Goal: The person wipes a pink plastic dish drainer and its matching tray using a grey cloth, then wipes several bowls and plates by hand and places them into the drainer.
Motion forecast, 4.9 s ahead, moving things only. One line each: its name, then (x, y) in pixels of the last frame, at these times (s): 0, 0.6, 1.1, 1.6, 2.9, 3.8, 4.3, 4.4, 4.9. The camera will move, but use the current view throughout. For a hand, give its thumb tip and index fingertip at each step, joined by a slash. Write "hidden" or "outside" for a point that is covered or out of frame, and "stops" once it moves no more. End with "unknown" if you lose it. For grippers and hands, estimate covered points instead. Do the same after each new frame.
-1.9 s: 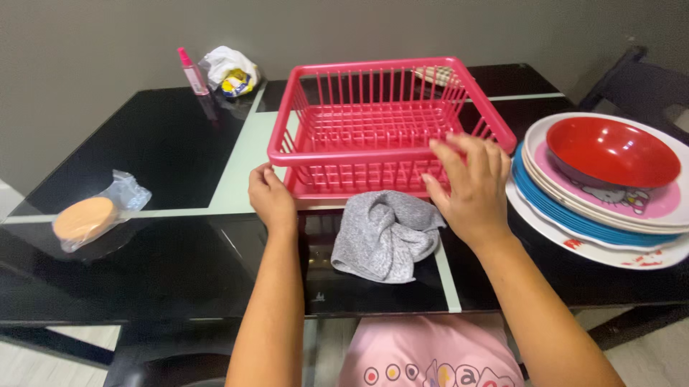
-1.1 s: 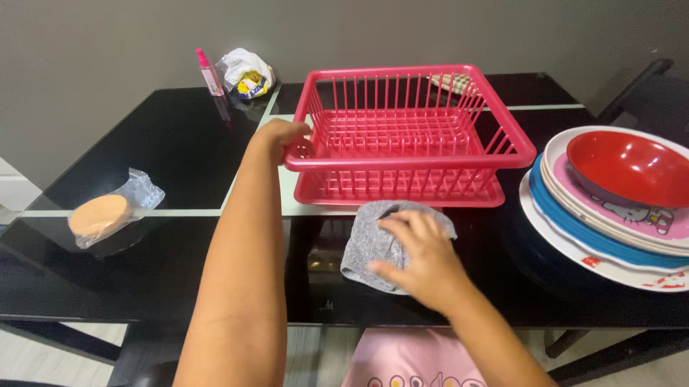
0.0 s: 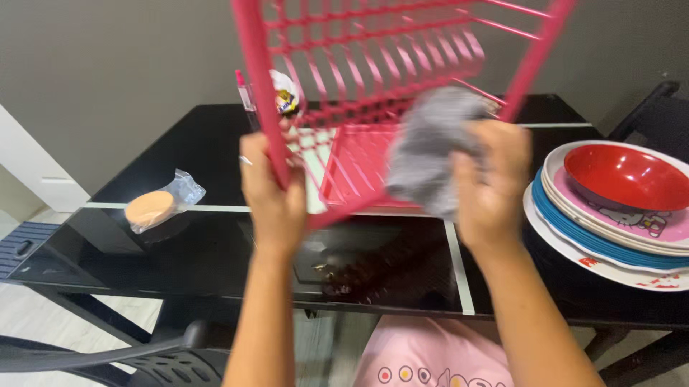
pink plastic dish drainer: (388, 70) (424, 98) (450, 121) (391, 147) (348, 160) (376, 148) (343, 140) (357, 136) (435, 145)
grey cloth: (436, 151) (383, 215) (397, 228) (365, 163) (377, 228) (380, 164) (420, 206) (401, 113) (371, 97)
left hand: (292, 165)/(287, 142) (323, 214)/(316, 202) (332, 222)/(331, 207) (296, 240)/(283, 223) (278, 262)/(266, 247) (288, 233)/(269, 178) (281, 242)/(261, 189) (292, 243)/(272, 187) (321, 263)/(309, 239)
right hand: (460, 160)/(467, 140) (389, 223)/(373, 206) (379, 226)/(384, 213) (355, 147)/(361, 120) (372, 242)/(354, 227) (368, 185)/(364, 166) (437, 192)/(418, 179) (427, 147)/(404, 129) (368, 97)/(361, 91)

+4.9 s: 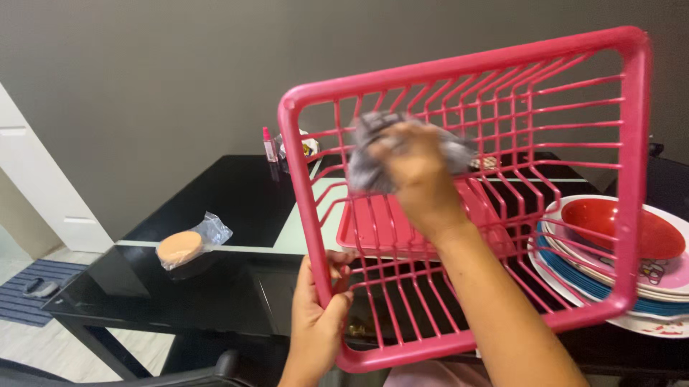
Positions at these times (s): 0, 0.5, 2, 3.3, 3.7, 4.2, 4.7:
pink plastic dish drainer: (458, 193) (429, 194) (323, 136) (248, 197) (251, 200) (238, 197) (238, 197)
pink plastic tray: (422, 217) (422, 217) (422, 217) (422, 217) (422, 217) (422, 217) (427, 201)
grey cloth: (398, 151) (433, 148) (482, 280) (431, 324) (432, 326) (445, 290) (391, 214)
left hand: (346, 297)/(336, 273) (332, 297)/(328, 269) (309, 249)/(281, 229) (255, 211)/(235, 217) (251, 217)/(232, 223) (374, 215)/(367, 193) (354, 211)/(343, 208)
right hand: (395, 151)/(389, 145) (445, 149)/(440, 141) (505, 218)/(495, 212) (432, 284)/(420, 276) (433, 282)/(420, 273) (454, 253)/(448, 246) (391, 209)/(393, 192)

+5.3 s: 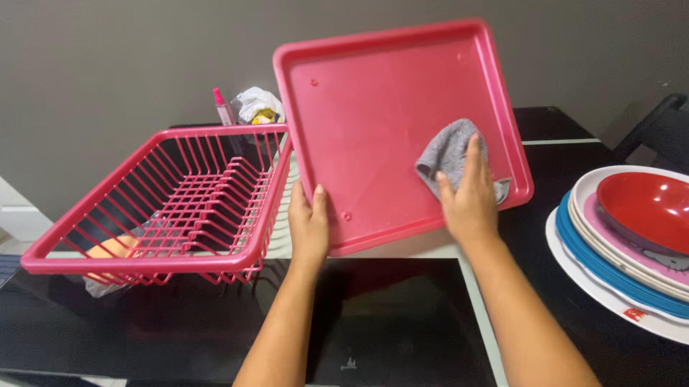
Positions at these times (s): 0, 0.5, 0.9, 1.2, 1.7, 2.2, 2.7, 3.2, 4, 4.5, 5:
pink plastic tray: (401, 138) (405, 117) (430, 107) (433, 107) (441, 111) (436, 136) (424, 129) (425, 134) (413, 122) (445, 119) (435, 150)
grey cloth: (454, 161) (498, 134) outside (420, 10) (360, 196) (396, 203) (388, 206) (392, 202) (496, 111) (488, 58) (441, 224)
left hand: (321, 189)/(322, 181) (326, 187)/(333, 178) (325, 187)/(334, 177) (325, 189)/(335, 177) (306, 189)/(332, 179) (322, 191)/(345, 188) (318, 191)/(340, 193) (320, 193)/(341, 197) (307, 188)/(329, 181) (317, 184)/(342, 181) (321, 190)/(342, 196)
right hand: (427, 180)/(450, 142) (481, 146)/(509, 105) (504, 6)/outside (393, 36)/outside (348, 221)/(325, 192) (396, 214)/(384, 187) (391, 212)/(386, 187) (391, 219)/(382, 188) (470, 123)/(486, 86) (454, 87)/(457, 56) (427, 221)/(423, 183)

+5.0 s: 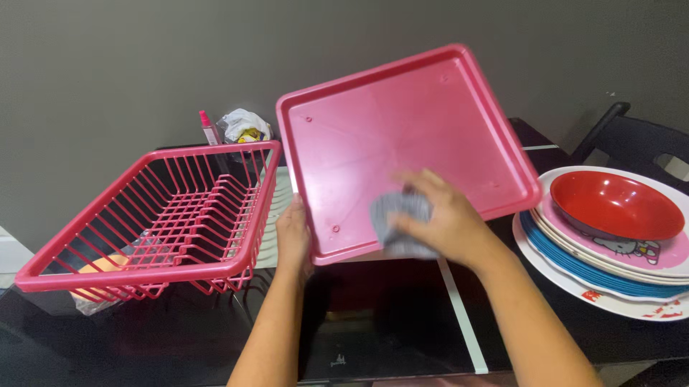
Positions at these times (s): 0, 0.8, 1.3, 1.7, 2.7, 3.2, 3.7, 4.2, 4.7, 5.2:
pink plastic dish drainer: (172, 224) (172, 224) (172, 224) (172, 224) (172, 224) (172, 224) (184, 213) (144, 195) (304, 132) (368, 110)
pink plastic tray: (401, 157) (393, 205) (397, 204) (377, 215) stops
grey cloth: (403, 223) (408, 271) (404, 274) (401, 276) (422, 306) (297, 270) (284, 254) (265, 232) (309, 256) (343, 259)
left hand: (295, 198)/(316, 204) (307, 210)/(308, 216) (311, 219)/(303, 220) (310, 223)/(303, 218) (353, 241)/(348, 227) (193, 296)/(173, 301) (180, 317)/(189, 296) (161, 303)/(148, 279) (221, 197)/(203, 197) (254, 144)/(246, 136)
right hand: (389, 220)/(386, 186) (396, 268)/(395, 237) (393, 274)/(391, 242) (392, 276)/(388, 245) (407, 251)/(400, 266) (264, 210)/(274, 227) (249, 209)/(252, 220) (232, 178)/(229, 190) (307, 179)/(311, 175) (353, 177)/(356, 175)

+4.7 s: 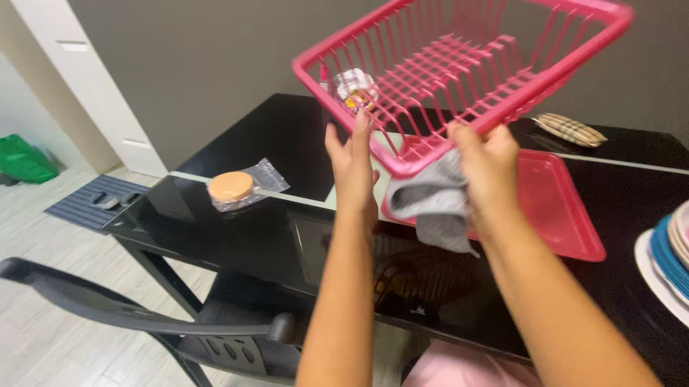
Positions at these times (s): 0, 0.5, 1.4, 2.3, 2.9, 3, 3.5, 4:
pink plastic dish drainer: (452, 81) (529, 68) (491, 114) (501, 153) (494, 156) stops
grey cloth: (433, 202) (467, 213) (678, 237) (682, 262) (652, 262) (649, 263) (645, 263) (634, 277)
left hand: (364, 128)/(338, 128) (397, 86)/(390, 76) (386, 115)/(384, 71) (404, 118)/(410, 109) (410, 129)/(405, 116) (410, 131)/(403, 118) (407, 133)/(401, 119) (356, 116)/(362, 125)
right hand: (454, 125)/(456, 123) (504, 132)/(505, 132) (656, 160)/(647, 164) (676, 186)/(665, 184) (652, 194)/(644, 193) (651, 194)/(642, 195) (646, 196)/(637, 197) (667, 199)/(661, 206)

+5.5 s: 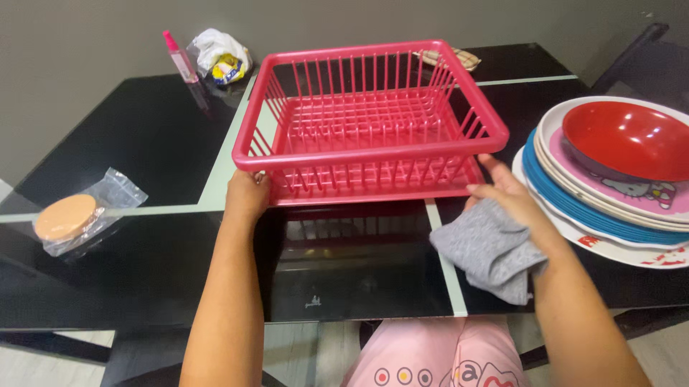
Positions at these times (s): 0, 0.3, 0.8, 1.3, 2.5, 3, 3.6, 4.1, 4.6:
pink plastic dish drainer: (366, 124) (366, 121) (364, 113) (361, 122) (407, 142) stops
pink plastic tray: (371, 153) (367, 150) (367, 145) (367, 151) (404, 180) stops
grey cloth: (488, 249) (494, 241) (488, 252) (485, 251) (473, 250) (474, 251) (476, 262) (483, 250) (470, 252)
left hand: (265, 176)/(262, 171) (268, 176)/(263, 175) (266, 174)/(261, 169) (260, 176)/(266, 165) (436, 64)/(436, 51) (499, 9)/outside (595, 64)/(604, 40) (546, 123)/(560, 102) (447, 204)/(451, 193)
right hand: (472, 186)/(472, 156) (473, 184)/(469, 156) (469, 185)/(464, 175) (462, 184)/(465, 149) (478, 184)/(477, 186) (476, 184)/(473, 187) (475, 192)/(471, 194) (527, 189)/(517, 192) (601, 183)/(598, 152)

